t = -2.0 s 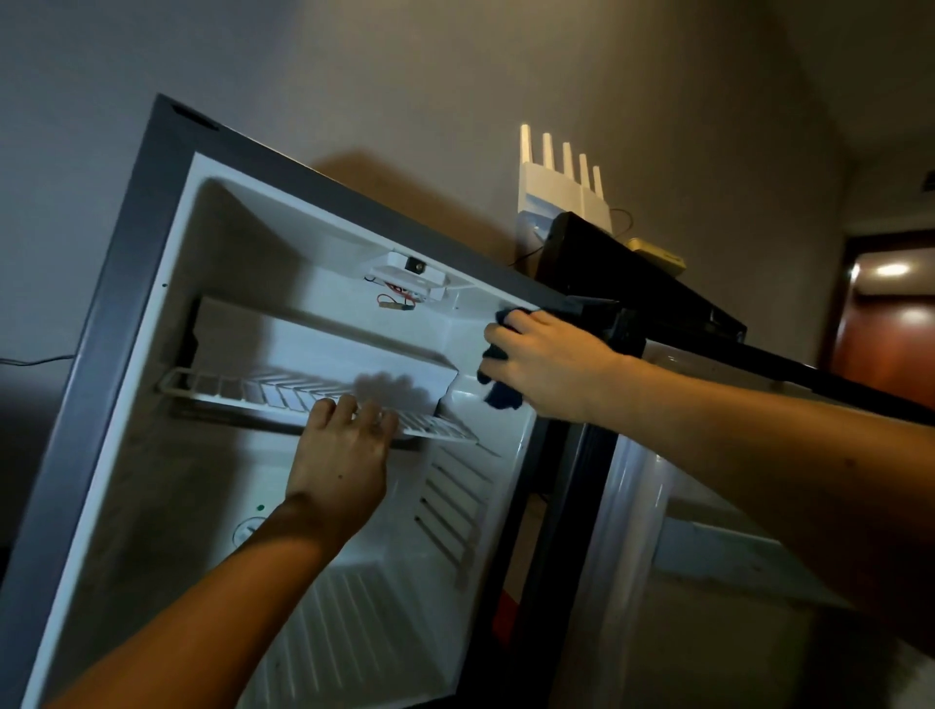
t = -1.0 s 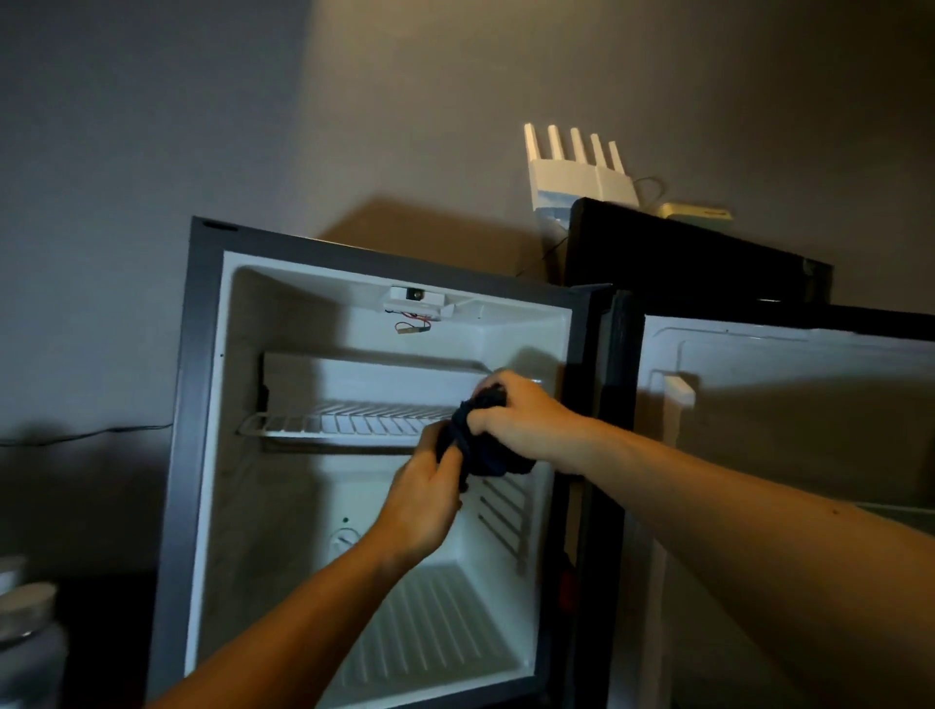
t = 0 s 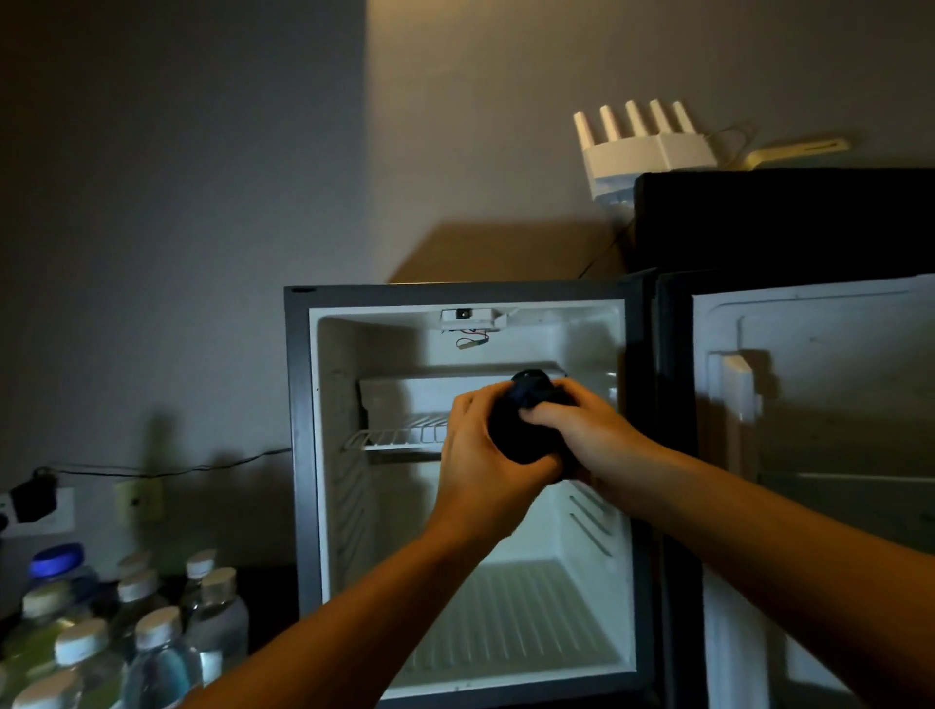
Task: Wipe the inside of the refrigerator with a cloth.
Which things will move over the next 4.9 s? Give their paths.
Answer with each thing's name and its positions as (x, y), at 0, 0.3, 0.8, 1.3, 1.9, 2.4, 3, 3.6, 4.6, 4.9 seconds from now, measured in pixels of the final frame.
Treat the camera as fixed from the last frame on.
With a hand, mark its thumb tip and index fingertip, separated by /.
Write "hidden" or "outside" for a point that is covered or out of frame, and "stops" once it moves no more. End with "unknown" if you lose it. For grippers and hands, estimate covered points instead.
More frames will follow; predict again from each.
dark blue cloth: (529, 418) (576, 416) (692, 368) outside outside outside outside outside outside outside
left hand: (570, 447)/(531, 382) (582, 431)/(564, 391) (692, 419)/(680, 371) (881, 565)/(880, 455) (893, 573)/(875, 484) (915, 571)/(886, 480) (932, 562)/(887, 480) stops
right hand: (519, 406)/(521, 395) (578, 395)/(573, 387) (644, 398)/(667, 336) outside outside outside outside outside outside outside

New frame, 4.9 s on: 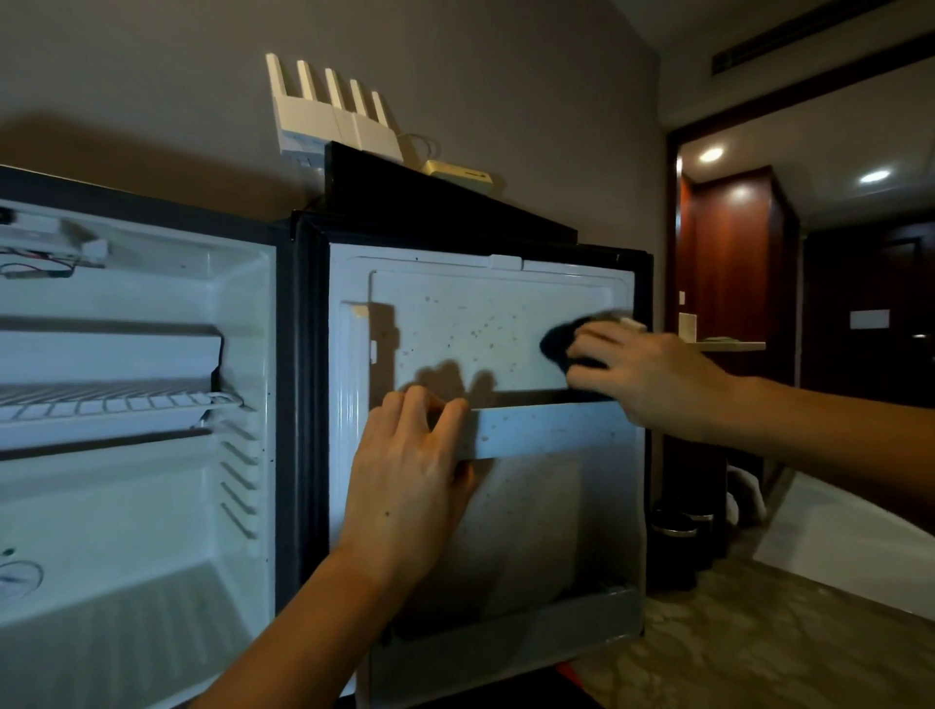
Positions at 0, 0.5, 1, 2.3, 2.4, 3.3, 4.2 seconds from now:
dark blue cloth: (573, 348) (569, 358) (571, 336) (553, 328) (545, 321) (528, 352) (523, 348)
left hand: (478, 467)/(459, 414) (481, 468)/(461, 415) (480, 468)/(460, 413) (479, 466)/(460, 412) (477, 467)/(460, 410) (481, 467)/(460, 410) (397, 480)/(405, 410)
right hand: (610, 395)/(567, 376) (620, 397)/(581, 387) (606, 359)/(575, 339) (581, 348)/(551, 323) (576, 343)/(552, 318) (569, 376)/(535, 363) (566, 365)/(528, 356)

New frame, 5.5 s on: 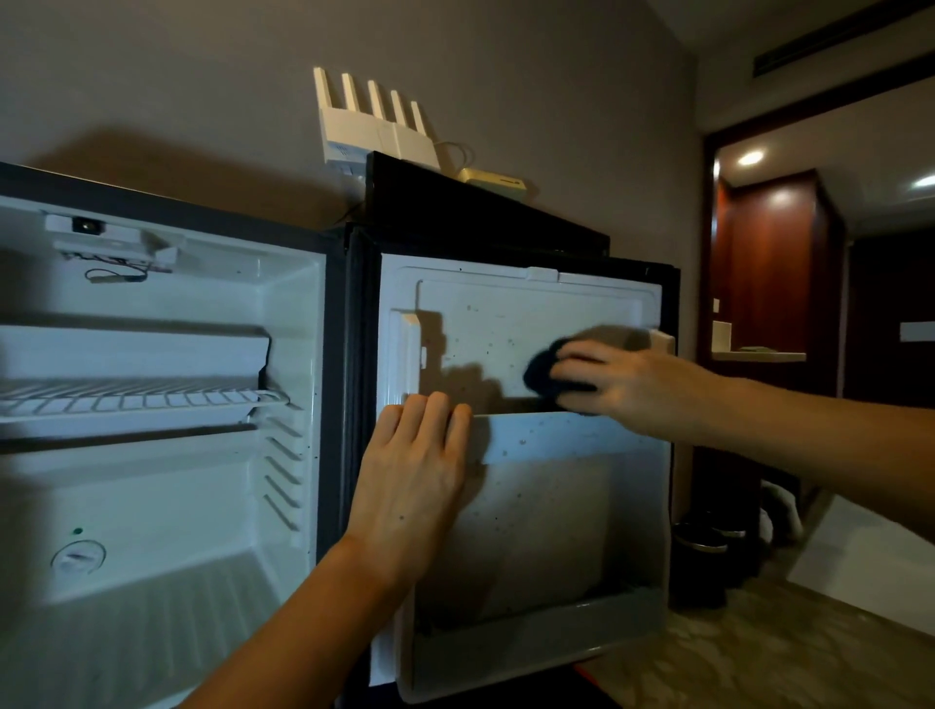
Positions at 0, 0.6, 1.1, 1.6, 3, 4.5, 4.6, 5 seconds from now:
dark blue cloth: (554, 374) (551, 339) (545, 320) (538, 322) (490, 364) (453, 377) (452, 378) (589, 381)
left hand: (447, 491)/(446, 418) (456, 492)/(447, 418) (447, 499)/(447, 416) (447, 491)/(448, 415) (446, 490)/(450, 419) (442, 462)/(452, 417) (452, 467)/(451, 421) (470, 479)/(446, 424)
right hand: (604, 403)/(560, 399) (589, 356)/(549, 336) (574, 345)/(544, 313) (566, 346)/(538, 314) (526, 378)/(491, 369) (485, 395)/(451, 390) (497, 398)/(462, 397) (635, 400)/(588, 400)

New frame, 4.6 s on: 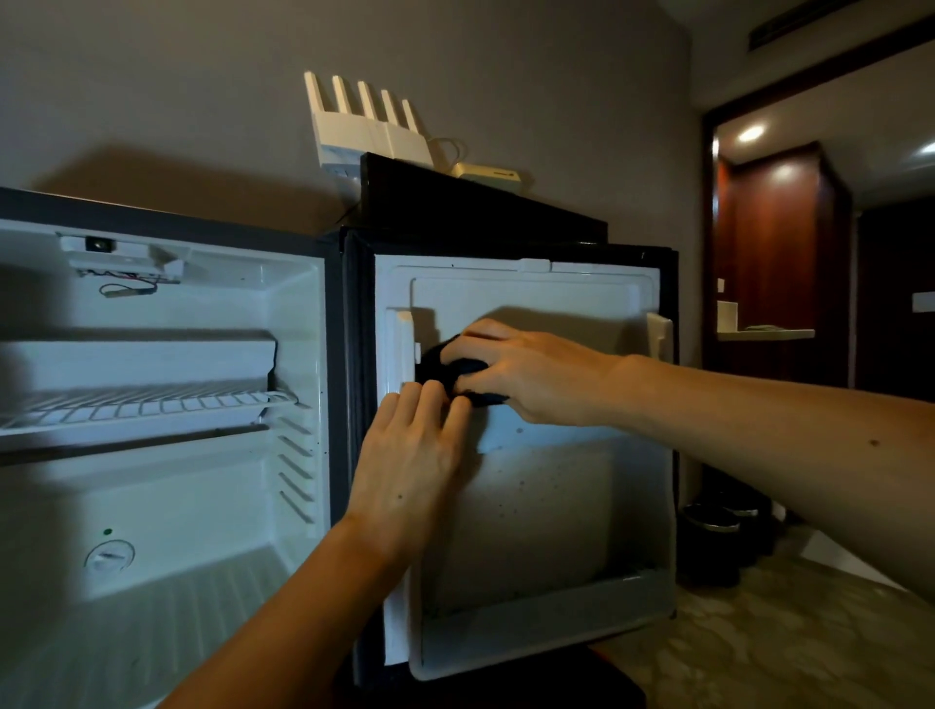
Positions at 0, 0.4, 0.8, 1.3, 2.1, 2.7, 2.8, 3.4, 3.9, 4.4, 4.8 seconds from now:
dark blue cloth: (450, 371) (582, 368) (613, 342) (624, 308) (658, 460) (677, 472) (692, 487) (685, 412) (656, 400) (643, 419) (636, 449)
left hand: (453, 456)/(450, 412) (471, 466)/(446, 415) (462, 475)/(445, 413) (477, 486)/(449, 409) (676, 439)/(644, 426) (685, 517)/(681, 432) (700, 537)/(689, 445) (513, 484)/(475, 397) (448, 457)/(436, 403) (439, 460)/(435, 402) (433, 458)/(435, 400)
right hand: (493, 388)/(460, 389) (628, 383)/(582, 386) (644, 368)/(617, 356) (658, 335)/(626, 294) (651, 456)/(641, 415) (672, 462)/(651, 437) (685, 462)/(665, 442) (680, 441)/(687, 386) (662, 434)/(648, 386) (653, 449)/(632, 407) (658, 480)/(621, 442)

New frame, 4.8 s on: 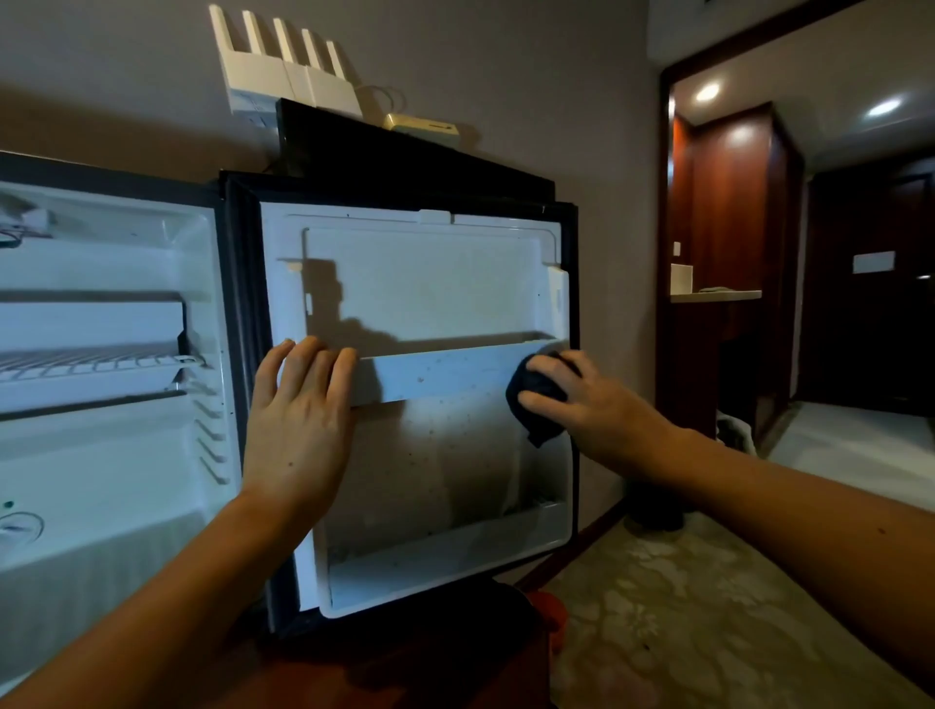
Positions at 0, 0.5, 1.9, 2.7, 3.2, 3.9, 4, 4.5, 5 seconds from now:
dark blue cloth: (539, 398) (550, 354) (511, 382) (499, 400) (492, 363) (470, 381) (468, 405) (470, 370) (446, 408)
left hand: (333, 412)/(332, 355) (334, 418)/(334, 354) (338, 422)/(335, 355) (339, 423)/(337, 354) (340, 423)/(338, 354) (337, 430)/(339, 356) (339, 427)/(339, 356) (337, 425)/(337, 355) (327, 437)/(334, 354)
right hand: (560, 426)/(523, 391) (557, 381)/(536, 340) (526, 400)/(497, 366) (519, 419)/(481, 390) (500, 385)/(472, 346) (482, 397)/(452, 364) (485, 427)/(447, 398) (483, 388)/(451, 350) (463, 428)/(427, 401)

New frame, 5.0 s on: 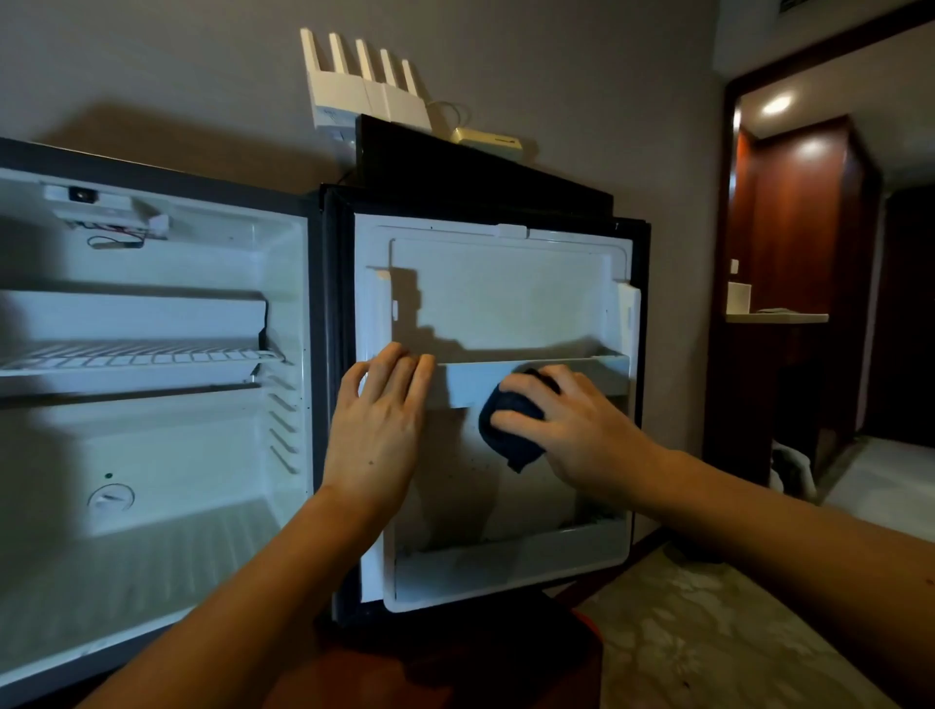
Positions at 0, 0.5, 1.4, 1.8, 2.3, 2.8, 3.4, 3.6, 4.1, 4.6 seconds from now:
dark blue cloth: (516, 418) (515, 376) (462, 396) (432, 412) (596, 392) (632, 411) (556, 309) (486, 316) (560, 329) (597, 308)
left hand: (398, 437)/(412, 358) (403, 427)/(368, 421) (406, 428)/(383, 412) (406, 429)/(383, 417) (400, 422)/(384, 430) (404, 426)/(386, 429) (395, 432)/(382, 439) (395, 432)/(379, 438) stops
right hand: (532, 439)/(497, 410) (529, 399)/(504, 349) (484, 412)/(447, 369) (460, 437)/(420, 398) (618, 426)/(592, 379) (635, 426)/(625, 374) (584, 332)/(554, 287) (521, 323)/(477, 291) (589, 341)/(546, 342) (636, 338)/(599, 291)

